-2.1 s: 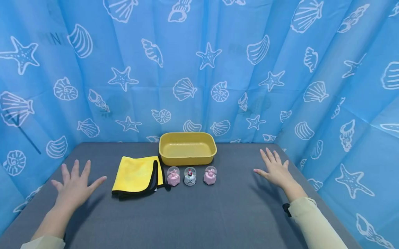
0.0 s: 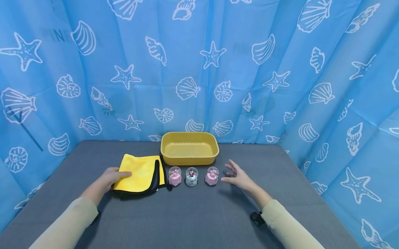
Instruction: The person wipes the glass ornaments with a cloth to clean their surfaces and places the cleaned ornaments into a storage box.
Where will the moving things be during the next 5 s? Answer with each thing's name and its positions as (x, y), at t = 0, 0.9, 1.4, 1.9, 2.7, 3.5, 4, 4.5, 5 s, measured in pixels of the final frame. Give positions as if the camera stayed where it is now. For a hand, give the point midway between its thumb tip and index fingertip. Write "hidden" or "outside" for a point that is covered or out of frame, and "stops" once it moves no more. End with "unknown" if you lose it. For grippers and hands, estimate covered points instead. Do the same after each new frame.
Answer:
yellow cloth with black trim: (140, 174) (139, 173) (139, 167) (137, 160) (141, 149) (158, 144) (170, 144) (175, 141) (179, 142)
glass snow globe with pink base: (212, 176) (212, 176) (212, 176) (214, 173) (218, 162) (201, 151) (192, 150) (191, 147) (190, 148)
left hand: (130, 174) (131, 168) (136, 160) (135, 152) (137, 139) (157, 134) (169, 134) (174, 133) (183, 134)
right hand: (230, 168) (218, 175) (214, 175) (216, 172) (218, 162) (200, 149) (193, 153) (194, 146) (188, 146)

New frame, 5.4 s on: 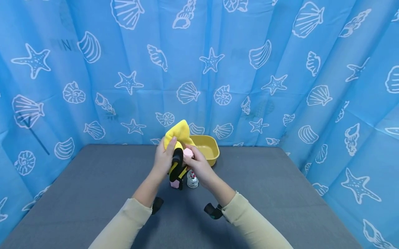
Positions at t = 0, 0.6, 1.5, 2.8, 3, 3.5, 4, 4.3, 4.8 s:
yellow cloth with black trim: (178, 145) (180, 146) (177, 150) (174, 152) (177, 153) (178, 157) (176, 156) (176, 152) (178, 150)
glass snow globe with pink base: (188, 152) (192, 148) (196, 149) (190, 160) (189, 161) (188, 161) (189, 159) (191, 152) (191, 152)
left hand: (180, 138) (183, 137) (181, 145) (177, 141) (180, 142) (183, 148) (177, 145) (178, 144) (185, 147)
right hand: (185, 151) (195, 150) (200, 149) (194, 162) (193, 163) (191, 163) (194, 161) (196, 154) (196, 155)

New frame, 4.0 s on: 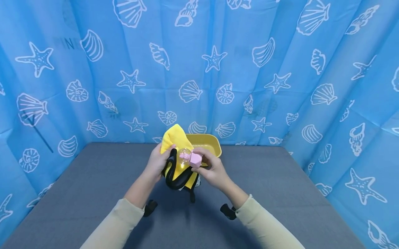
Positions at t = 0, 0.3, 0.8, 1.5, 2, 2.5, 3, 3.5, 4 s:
left hand: (179, 144) (180, 143) (186, 146) (183, 147) (190, 151) (187, 151) (177, 145) (188, 148) (185, 148)
right hand: (196, 160) (198, 154) (198, 154) (204, 149) (202, 152) (203, 151) (204, 152) (194, 160) (195, 160)

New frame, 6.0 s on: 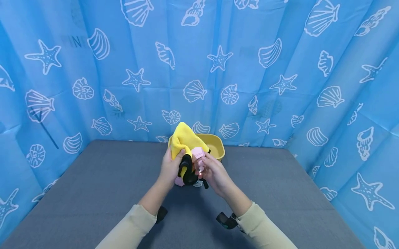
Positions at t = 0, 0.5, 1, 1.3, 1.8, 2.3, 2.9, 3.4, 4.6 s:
right hand: (201, 157) (198, 155) (198, 159) (201, 161) (198, 160) (196, 160) (199, 163) (196, 165) (194, 160)

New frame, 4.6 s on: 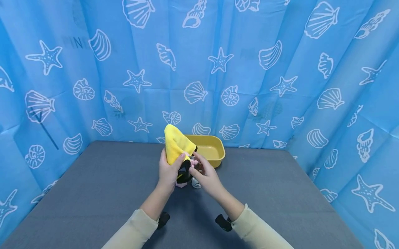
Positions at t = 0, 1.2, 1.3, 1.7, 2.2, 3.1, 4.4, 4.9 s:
yellow cloth with black trim: (180, 149) (178, 148) (178, 149) (178, 149) (184, 152) (187, 157) (189, 157) (187, 160)
glass snow globe with pink base: (194, 163) (197, 164) (195, 164) (195, 163) (198, 164) (200, 165) (202, 165) (199, 160)
left hand: (183, 149) (185, 149) (184, 149) (179, 148) (189, 151) (191, 155) (195, 154) (189, 154)
right hand: (195, 161) (195, 163) (194, 163) (197, 163) (202, 159) (206, 163) (208, 161) (205, 160)

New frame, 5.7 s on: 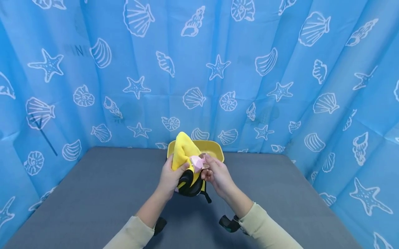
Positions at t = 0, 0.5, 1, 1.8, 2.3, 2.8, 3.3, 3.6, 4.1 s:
yellow cloth with black trim: (186, 162) (172, 165) (158, 168) (150, 168) (150, 168) (150, 170) (150, 168) (148, 167) (143, 165)
glass snow globe with pink base: (199, 163) (204, 153) (209, 152) (211, 155) (209, 158) stops
left hand: (190, 158) (172, 158) (155, 160) (148, 161) (147, 161) (148, 162) (148, 160) (145, 158) (141, 156)
right hand: (205, 157) (212, 148) (214, 145) (213, 151) (211, 154) (213, 153) (219, 150) (218, 156) (213, 166)

